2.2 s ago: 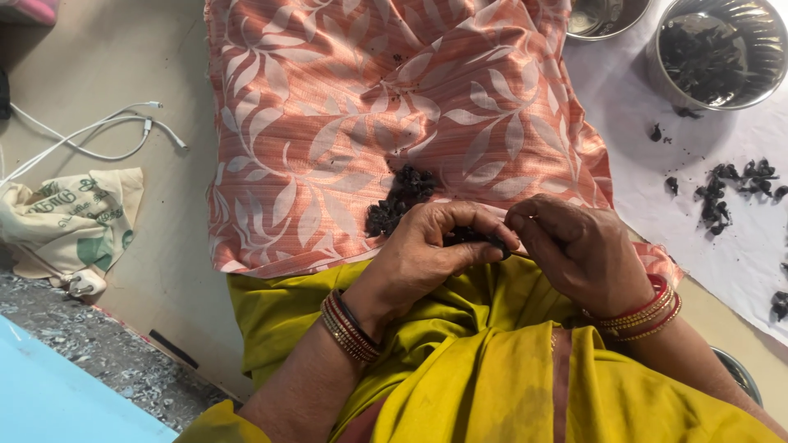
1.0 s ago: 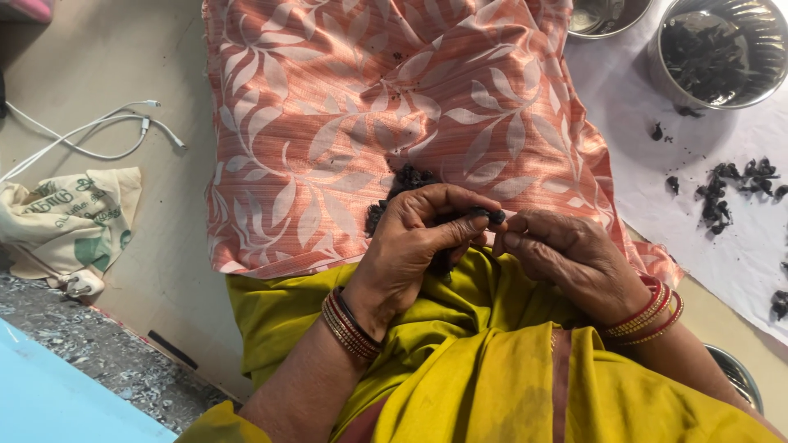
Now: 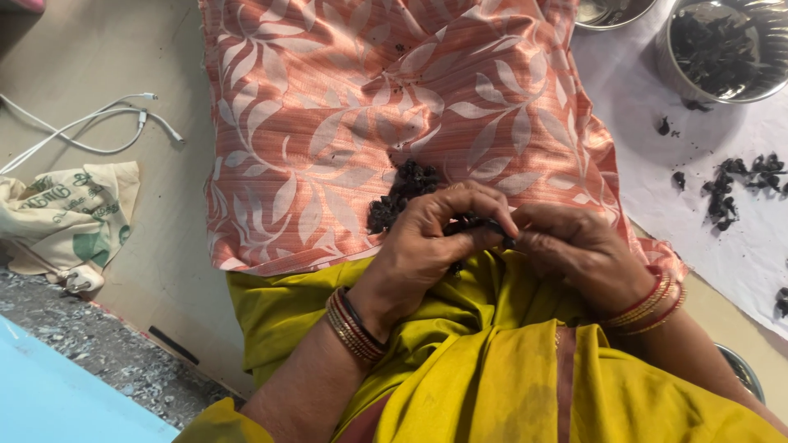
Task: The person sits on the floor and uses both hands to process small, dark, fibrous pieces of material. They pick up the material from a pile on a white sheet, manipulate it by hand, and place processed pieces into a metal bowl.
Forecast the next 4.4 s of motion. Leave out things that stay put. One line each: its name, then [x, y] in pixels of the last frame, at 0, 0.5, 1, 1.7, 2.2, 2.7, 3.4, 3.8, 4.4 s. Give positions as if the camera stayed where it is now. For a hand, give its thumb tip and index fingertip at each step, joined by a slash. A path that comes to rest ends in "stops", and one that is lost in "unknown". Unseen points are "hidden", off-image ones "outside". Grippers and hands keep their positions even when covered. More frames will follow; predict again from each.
bunch of dark fibrous pieces: [461, 229] [451, 218] [451, 213] [448, 234] [459, 245] [442, 231] [451, 227] [444, 245] [437, 234]
left hand: [500, 241]/[508, 229] [499, 209]/[502, 200] [499, 215]/[498, 204] [487, 230]/[493, 215] [496, 256]/[519, 246] [480, 216]/[480, 190] [489, 229]/[488, 217] [458, 202]/[466, 178] [465, 214]/[468, 202]
right hand: [526, 243]/[501, 233] [524, 234]/[514, 221] [513, 249]/[490, 239] [521, 242]/[500, 241] [528, 209]/[520, 208] [567, 246]/[556, 253] [670, 216]/[512, 142] [556, 262]/[487, 202] [669, 139]/[635, 139]

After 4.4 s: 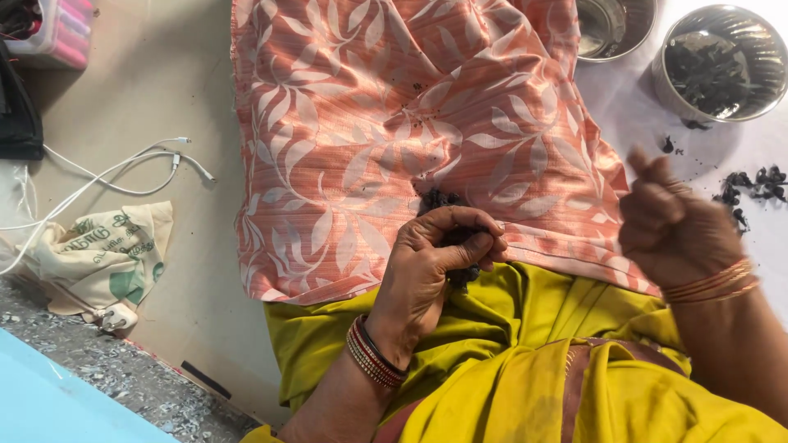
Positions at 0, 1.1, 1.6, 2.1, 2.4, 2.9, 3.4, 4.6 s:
bunch of dark fibrous pieces: [459, 256] [467, 252] [448, 249] [441, 248] [456, 253] [455, 254] [460, 251] [470, 270]
left hand: [486, 237]/[488, 225] [503, 244]/[489, 228] [484, 236]/[470, 226] [466, 226]/[453, 220] [487, 242]/[474, 232] [488, 245]/[474, 236] [493, 241]/[491, 231] [486, 237]/[487, 217]
right hand: [670, 159]/[638, 160] [576, 237]/[540, 213] [659, 267]/[603, 266] unknown

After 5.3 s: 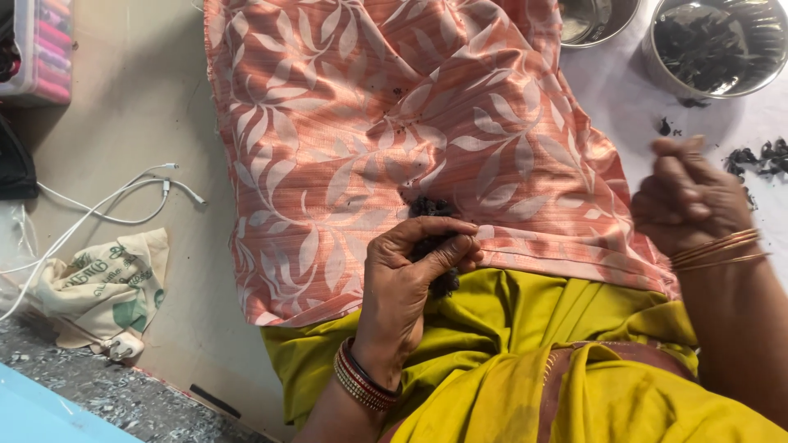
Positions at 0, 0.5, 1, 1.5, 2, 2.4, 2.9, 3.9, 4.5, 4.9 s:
bunch of dark fibrous pieces: [440, 268] [443, 258] [455, 273] [458, 265] [468, 255] [464, 264] [442, 264] [469, 269] [452, 274] [457, 277]
small dark fibrous piece: [683, 175] [683, 175] [683, 175] [701, 170] [625, 219] [555, 240] [483, 262] [522, 278] [494, 243] [500, 254]
left hand: [467, 242]/[470, 231] [478, 246]/[480, 235] [500, 275]/[502, 273] [501, 268]/[499, 265] [519, 254]/[521, 251] [510, 274]/[515, 263] [485, 258]/[489, 244] [500, 260]/[506, 249] [483, 238]/[484, 227] [492, 249]/[490, 236]
right hand: [679, 151]/[659, 154] [757, 122]/[739, 171] [762, 203]/[740, 223] [678, 184]/[686, 177] [615, 213]/[599, 204] [545, 262]/[515, 260] [534, 257]/[513, 258] [531, 233]/[534, 236] [530, 224]/[551, 232] [515, 264]/[525, 267]

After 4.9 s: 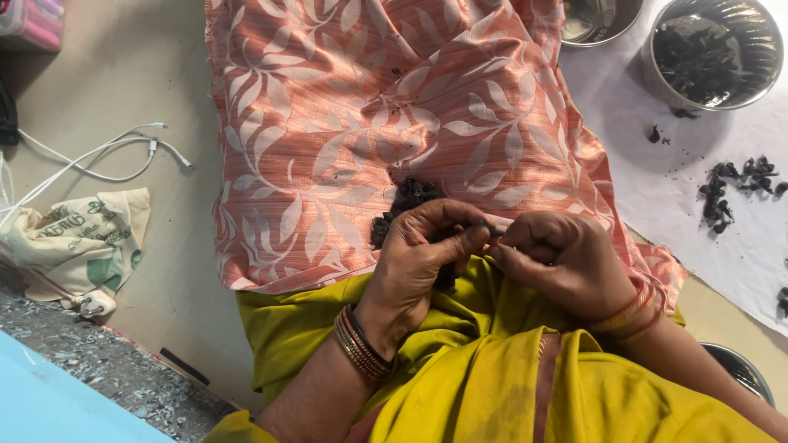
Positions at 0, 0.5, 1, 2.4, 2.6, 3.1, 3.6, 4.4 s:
bunch of dark fibrous pieces: [445, 258] [442, 236] [456, 251] [444, 241] [442, 256] [444, 268] [442, 263] [442, 259]
small dark fibrous piece: [492, 229] [492, 224] [509, 258] [497, 232] [483, 225] [454, 210] [465, 220] [485, 238]
left hand: [481, 233]/[481, 220] [484, 226]/[481, 217] [497, 260]/[507, 252] [488, 242]/[487, 231] [470, 230]/[466, 218] [453, 226]/[463, 208] [473, 243]/[475, 229] [480, 246]/[488, 229]
right hand: [503, 251]/[512, 256] [501, 253]/[511, 254] [509, 226]/[519, 229] [561, 297]/[497, 183] [507, 329]/[468, 210] [510, 301]/[472, 226] [620, 177]/[572, 175] [773, 179]/[762, 200]

